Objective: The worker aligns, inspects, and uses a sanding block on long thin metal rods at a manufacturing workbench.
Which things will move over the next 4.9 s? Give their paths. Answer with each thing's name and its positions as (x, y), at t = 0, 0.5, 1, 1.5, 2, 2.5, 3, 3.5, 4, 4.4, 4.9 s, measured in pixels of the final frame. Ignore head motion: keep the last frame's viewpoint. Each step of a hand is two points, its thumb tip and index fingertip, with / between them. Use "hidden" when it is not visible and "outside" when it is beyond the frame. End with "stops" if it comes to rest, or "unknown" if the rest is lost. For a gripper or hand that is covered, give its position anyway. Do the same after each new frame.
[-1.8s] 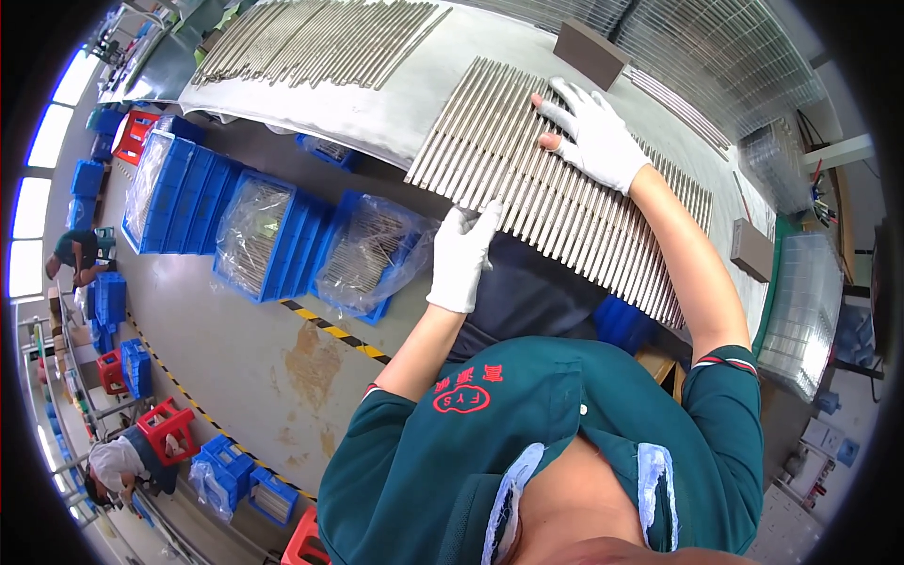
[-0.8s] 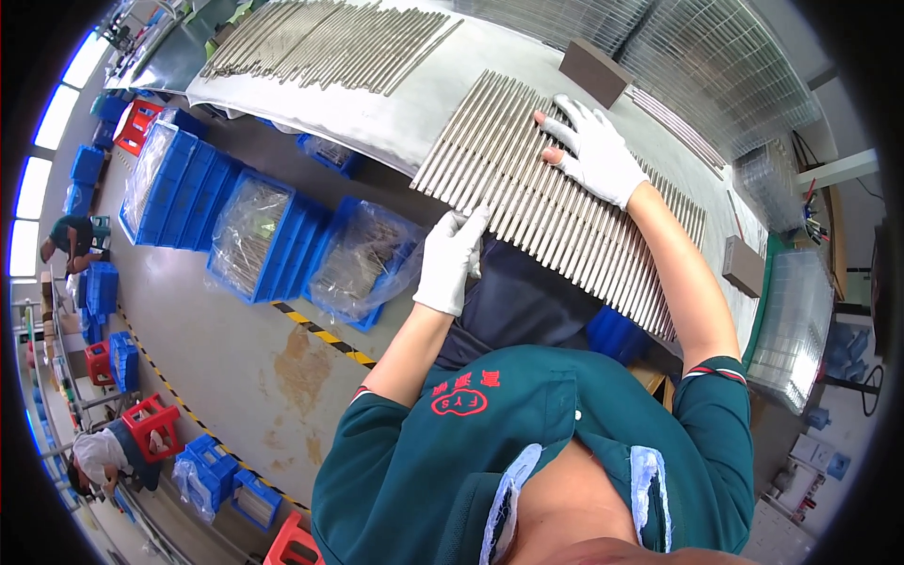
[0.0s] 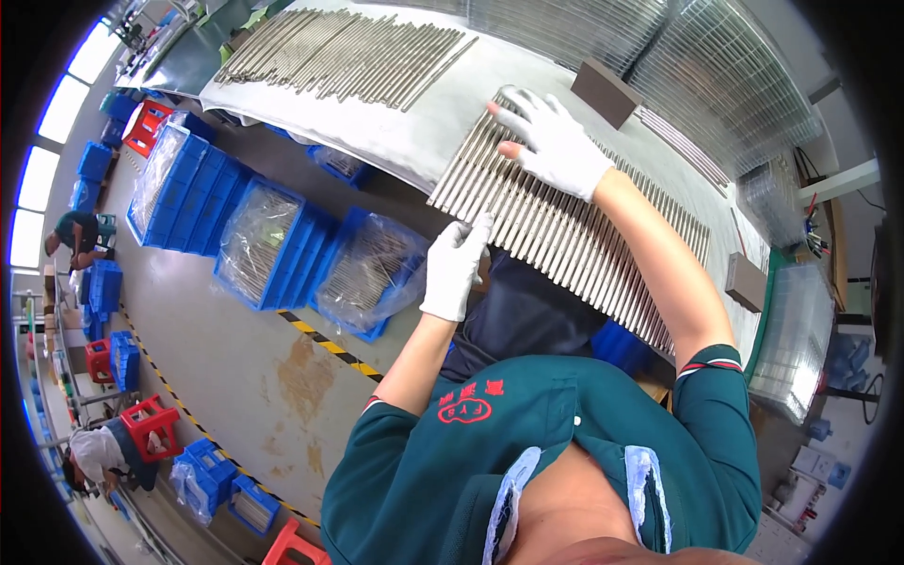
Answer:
left hand: (486, 216)/(486, 241) (484, 214)/(482, 230) (475, 207)/(479, 219) (471, 205)/(473, 211) (469, 199)/(472, 202) (466, 198)/(472, 204) (461, 189)/(466, 203) (454, 187)/(461, 211) (458, 187)/(461, 206) (444, 187)/(442, 206) (435, 185)/(448, 216)
right hand: (502, 150)/(496, 103) (482, 148)/(478, 110) (483, 148)/(478, 110) (483, 148)/(482, 110) (486, 146)/(484, 111) stops

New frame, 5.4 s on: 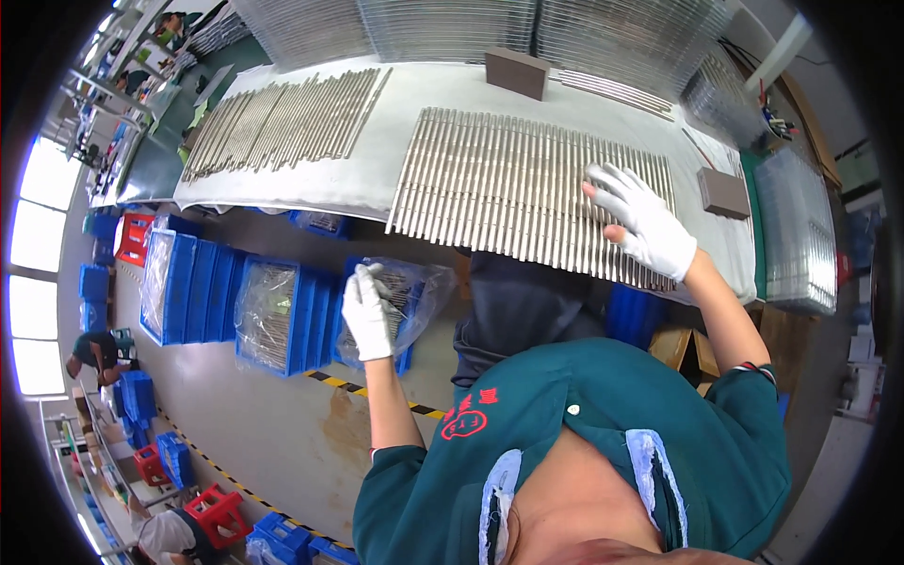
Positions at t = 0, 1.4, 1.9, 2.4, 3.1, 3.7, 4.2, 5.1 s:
row of thin metal rods in a clear tray: (530, 191) (548, 200) (551, 198) (558, 199) (551, 201) stops
left hand: (359, 262)/(380, 263) (417, 157)/(397, 140) (419, 154)/(397, 139) unknown
right hand: (601, 237)/(585, 185) (658, 252)/(660, 214) (656, 255)/(665, 213) (652, 277)/(666, 220) (644, 307)/(658, 239) (645, 311)/(661, 235) (647, 312)/(662, 240) (638, 305)/(647, 248)

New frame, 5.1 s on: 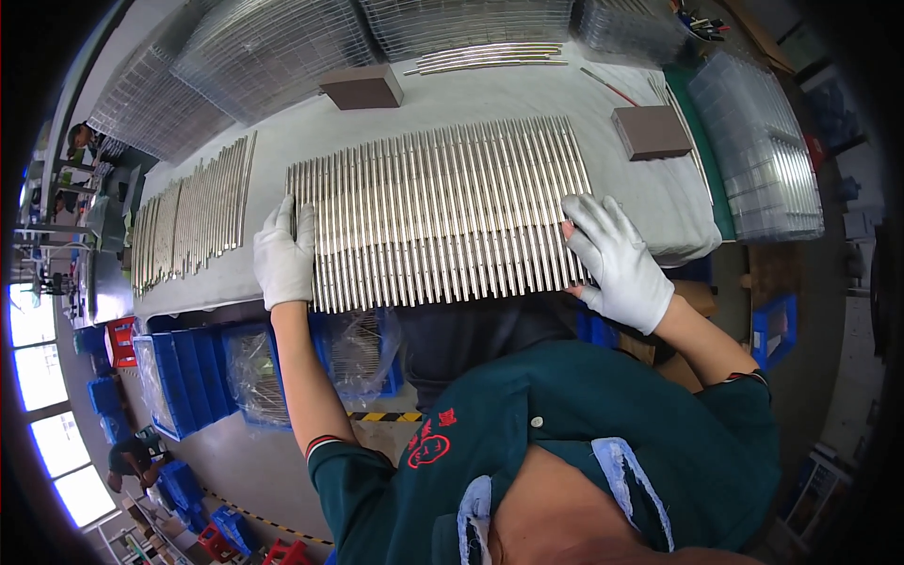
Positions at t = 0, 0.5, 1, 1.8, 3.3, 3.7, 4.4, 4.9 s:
row of thin metal rods in a clear tray: (441, 212) (444, 212) (441, 212) (443, 212) (436, 216) (426, 216) (418, 218) (420, 211)
right hand: (578, 290)/(568, 228) (573, 299)/(567, 229) (582, 248)/(584, 199) (545, 124)/(553, 118) (543, 229)/(525, 168) (509, 237)/(478, 182) (338, 247)/(308, 206) (405, 252)/(375, 204)

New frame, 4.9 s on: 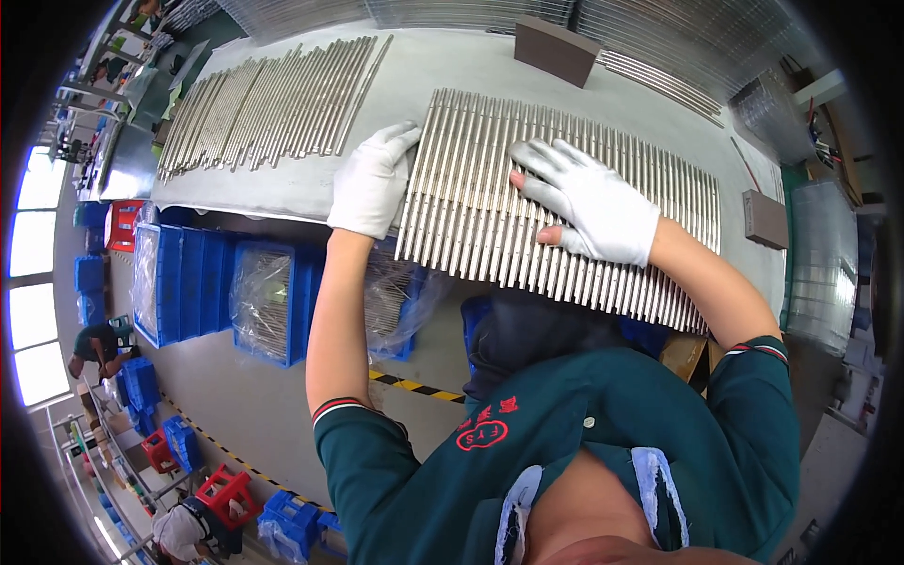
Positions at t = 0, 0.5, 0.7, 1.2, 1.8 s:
left hand: (406, 148)/(419, 131) (391, 143)/(402, 127) (385, 144)/(396, 126) (387, 146)/(395, 127) (413, 145)/(417, 128)
right hand: (537, 234)/(519, 171) (686, 264)/(684, 207) (694, 264)/(691, 210) (647, 248)/(624, 183) (458, 203)/(435, 132)

